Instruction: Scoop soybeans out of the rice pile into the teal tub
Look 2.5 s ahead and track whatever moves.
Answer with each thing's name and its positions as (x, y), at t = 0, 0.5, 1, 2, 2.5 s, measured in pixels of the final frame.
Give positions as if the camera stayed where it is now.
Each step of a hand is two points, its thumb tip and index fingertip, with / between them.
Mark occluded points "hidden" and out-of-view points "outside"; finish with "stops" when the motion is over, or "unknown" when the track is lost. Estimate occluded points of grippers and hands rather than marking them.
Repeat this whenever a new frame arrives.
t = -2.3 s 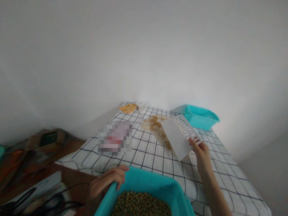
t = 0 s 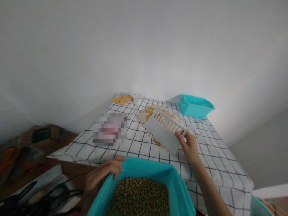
white slotted plastic scraper: (165, 130) (164, 132) (162, 131) (160, 135) (158, 138)
right hand: (176, 132)/(174, 135) (174, 133)/(172, 137) (173, 132)/(172, 137) (171, 136)/(170, 140) (169, 137)/(168, 141)

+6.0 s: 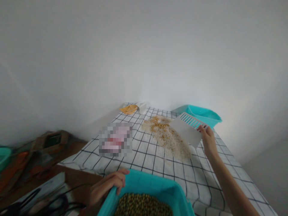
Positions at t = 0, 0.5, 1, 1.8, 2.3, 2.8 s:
white slotted plastic scraper: (188, 128) (179, 121) (170, 119) (167, 122) (167, 120) (162, 121)
right hand: (200, 125)/(199, 129) (188, 115)/(190, 120) (179, 116)/(179, 119) (177, 118)/(178, 122) (180, 117)/(179, 120) (173, 119)/(172, 123)

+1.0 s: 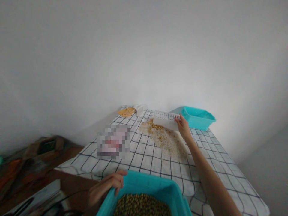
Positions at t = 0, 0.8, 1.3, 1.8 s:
white slotted plastic scraper: (166, 121) (164, 123) (164, 121) (160, 123)
right hand: (175, 117)/(176, 120) (174, 119)/(174, 123) (176, 118)/(176, 121) (170, 120)/(169, 124)

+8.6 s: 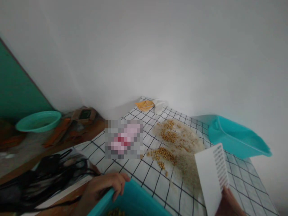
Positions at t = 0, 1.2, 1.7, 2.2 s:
white slotted plastic scraper: hidden (205, 167) (200, 206) (206, 188)
teal plastic tub with soybeans: (126, 205) outside outside outside
left hand: (111, 190)/(111, 205) (125, 182)/(129, 170) unknown

